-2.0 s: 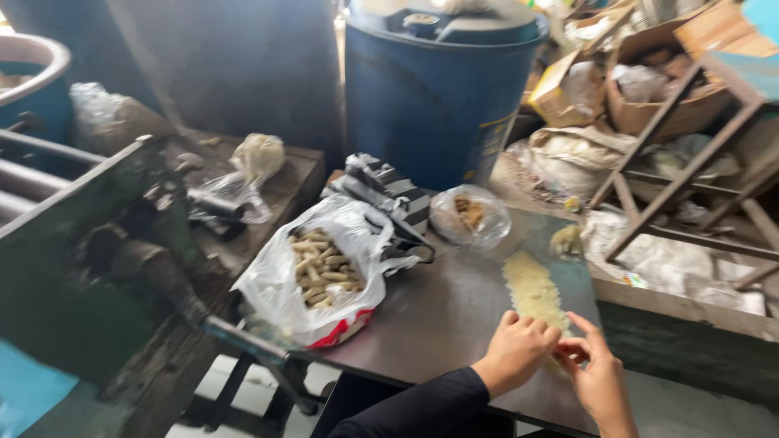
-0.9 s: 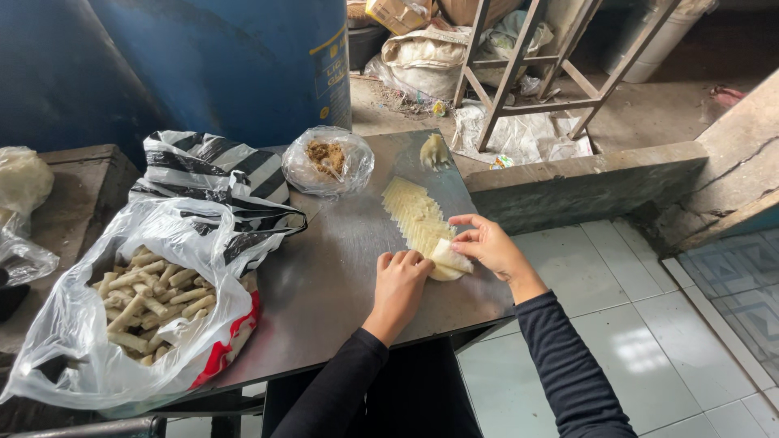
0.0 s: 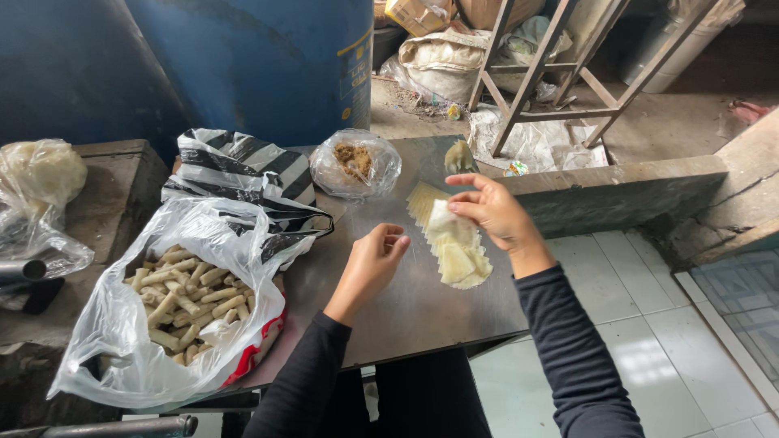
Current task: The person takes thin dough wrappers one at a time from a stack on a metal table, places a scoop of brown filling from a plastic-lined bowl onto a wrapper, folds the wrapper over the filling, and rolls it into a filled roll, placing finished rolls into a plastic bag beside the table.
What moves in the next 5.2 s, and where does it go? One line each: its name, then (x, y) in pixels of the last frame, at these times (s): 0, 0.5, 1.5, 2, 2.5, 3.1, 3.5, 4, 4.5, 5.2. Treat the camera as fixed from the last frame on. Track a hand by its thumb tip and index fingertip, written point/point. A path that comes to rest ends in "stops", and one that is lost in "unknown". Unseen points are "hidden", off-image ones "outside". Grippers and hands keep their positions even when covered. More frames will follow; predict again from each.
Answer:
thin dough wrapper: (446, 220) (378, 272) (382, 271) (382, 271) (382, 271) (347, 260) (343, 255) stops
small clear plastic spoon: hidden hidden hidden hidden hidden hidden hidden (314, 161) (326, 140) (353, 154)
left hand: (405, 241)/(398, 232) (358, 272)/(344, 261) (508, 292)/(492, 249) (478, 254)/(479, 252) (467, 295)/(471, 280) (329, 262)/(320, 257) (312, 253)/(306, 251) (307, 262)/(297, 260) (304, 246)/(299, 241) (303, 253)/(299, 242)
right hand: (454, 205)/(449, 181) (442, 240)/(441, 212) (512, 248)/(498, 224) (513, 250)/(500, 227) (506, 279)/(491, 257) (373, 266)/(340, 247) (372, 245)/(362, 242) (313, 165)/(307, 159) (323, 126)/(323, 130) (372, 145)/(366, 148)

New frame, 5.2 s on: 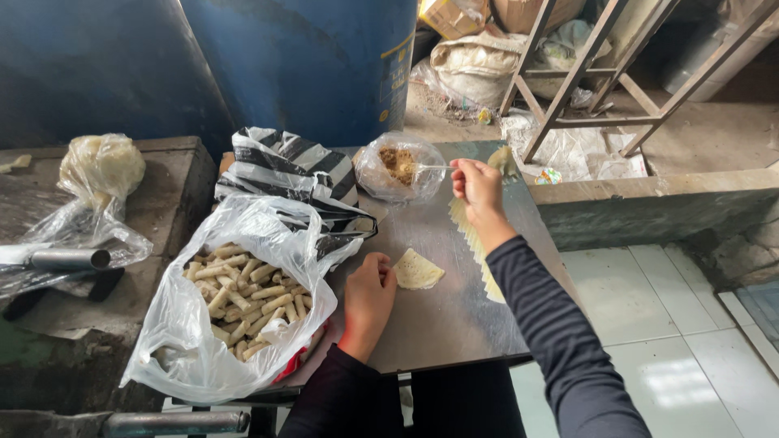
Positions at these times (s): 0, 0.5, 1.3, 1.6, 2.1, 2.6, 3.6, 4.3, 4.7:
small clear plastic spoon: (432, 167) (439, 261) (454, 276) (459, 209) (406, 179) stops
left hand: (390, 270)/(385, 259) (397, 271)/(392, 259) (408, 269)/(403, 256) (396, 263)/(397, 253) (401, 264)/(396, 249) (412, 272)/(405, 259) (410, 269)/(405, 266) (415, 281)/(409, 278) (416, 276)/(405, 274)
right hand: (459, 158)/(451, 161) (471, 253)/(460, 256) (502, 278)/(489, 271) (497, 213)/(487, 208) (433, 226)/(436, 206) (437, 269)/(443, 263) (425, 283)/(419, 269) (427, 274)/(427, 269) (422, 273)/(426, 270)

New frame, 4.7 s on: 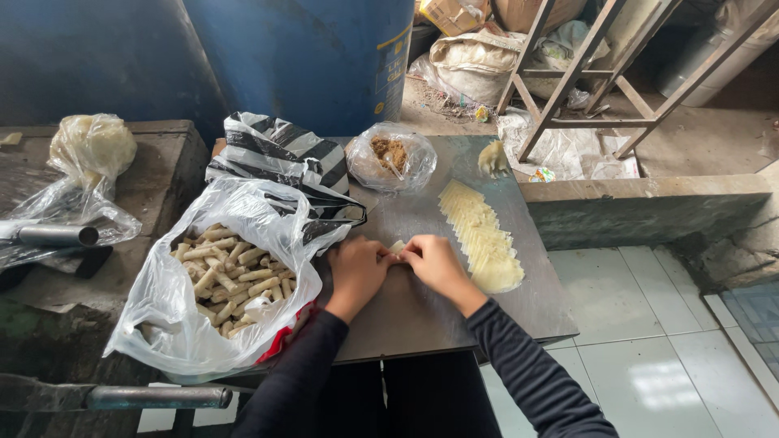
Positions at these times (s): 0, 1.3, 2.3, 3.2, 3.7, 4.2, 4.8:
thin dough wrapper: (397, 251) (404, 256) (411, 279) hidden hidden hidden hidden
thin dough wrapper: hidden hidden (504, 296) (504, 296) (508, 295) (504, 286) (512, 267)
left hand: (395, 258)/(385, 255) (395, 258)/(389, 255) (410, 274)/(404, 273) outside unknown
right hand: (402, 255)/(406, 252) (410, 254)/(416, 253) (523, 294)/(524, 293) (513, 329)/(511, 320) (494, 309)/(490, 296) (493, 295)/(489, 279) (523, 262)/(525, 243)

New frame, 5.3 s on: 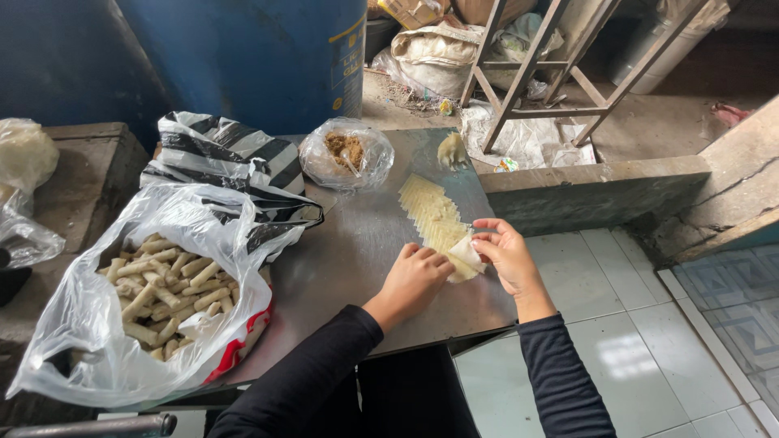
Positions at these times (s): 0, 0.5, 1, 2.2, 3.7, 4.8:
thin dough wrapper: (466, 254) (447, 206) (338, 211) (335, 211) (345, 217) (347, 213)
small clear plastic spoon: (351, 164) (351, 164) (351, 164) (344, 136) (387, 223) (399, 198)
left hand: (441, 279)/(447, 271) (389, 220)/(378, 222) (318, 206)/(304, 208) (318, 209)/(309, 202) (325, 218)/(320, 208) (325, 205)/(324, 200)
right hand: (476, 242)/(476, 225) (455, 191)/(460, 175) (333, 177)/(331, 161) (315, 106)/(317, 107) (392, 201)/(384, 206) (407, 181)/(401, 181)

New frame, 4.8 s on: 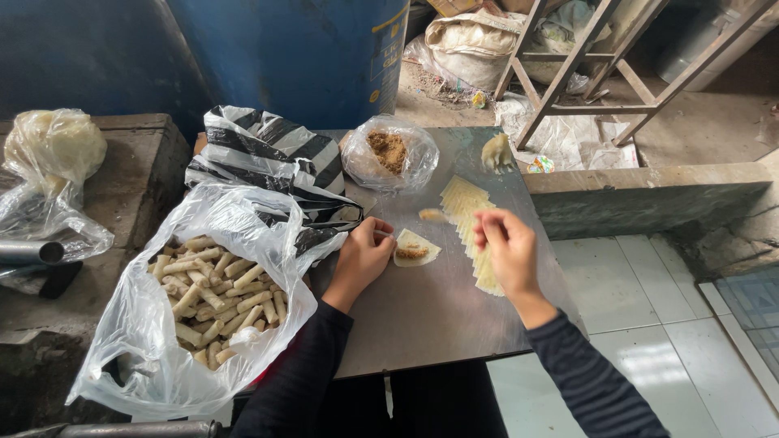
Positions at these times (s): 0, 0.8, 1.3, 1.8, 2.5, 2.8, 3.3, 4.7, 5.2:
thin dough wrapper: (414, 249) (412, 239) (422, 236) (419, 238) (419, 249) (426, 251) (429, 239) (432, 243) (432, 231)
small clear plastic spoon: (453, 219) (393, 165) stops
left hand: (389, 238)/(386, 231) (393, 234)/(392, 223) (415, 240)/(405, 228) (415, 246)/(406, 237) (416, 248)/(408, 244) (419, 248)/(416, 243) (424, 247)/(416, 243) (424, 247)/(416, 244) (423, 221)/(413, 214)
right hand: (484, 218)/(475, 216) (435, 237)/(439, 231) (435, 242)/(436, 231) (431, 251)/(421, 238) (425, 247)/(421, 244) (428, 246)/(429, 237) (438, 247)/(441, 243) (437, 243)/(439, 239) (438, 215)/(448, 211)

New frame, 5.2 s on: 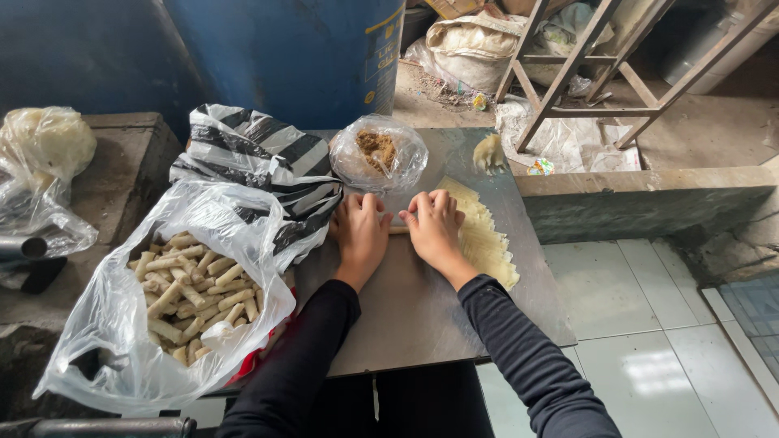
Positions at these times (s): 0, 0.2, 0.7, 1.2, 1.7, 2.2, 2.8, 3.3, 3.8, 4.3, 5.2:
thin dough wrapper: (397, 229) (393, 229) (339, 270) hidden hidden hidden hidden hidden hidden hidden hidden
thin dough wrapper: hidden (477, 281) (492, 280) (517, 282) (533, 256) (378, 265) (372, 245) (372, 245) (372, 245) (372, 245) (383, 255)
small clear plastic spoon: (380, 164) (380, 164) (380, 164) (380, 164) (380, 164) (380, 164) (367, 156) (389, 146) (394, 152) (409, 155) (417, 258)
left hand: (389, 218)/(379, 212) (396, 232)/(384, 230) (320, 286)/(303, 282) (435, 358)/(449, 326) (502, 340)/(504, 317) (365, 258)/(365, 258) (354, 255)/(341, 252) (354, 244)/(351, 236) (349, 247)/(345, 237) (351, 256)/(342, 238) (356, 258)/(349, 237)
right hand: (405, 213)/(416, 209) (463, 206)/(468, 206) (481, 297)/(483, 289) (528, 276)/(526, 274) (546, 240)/(542, 239) (382, 258)/(383, 249) (347, 156)/(340, 150) (370, 125)/(370, 128) (385, 126)/(377, 133) (418, 142)/(406, 146) (436, 262)/(423, 260)

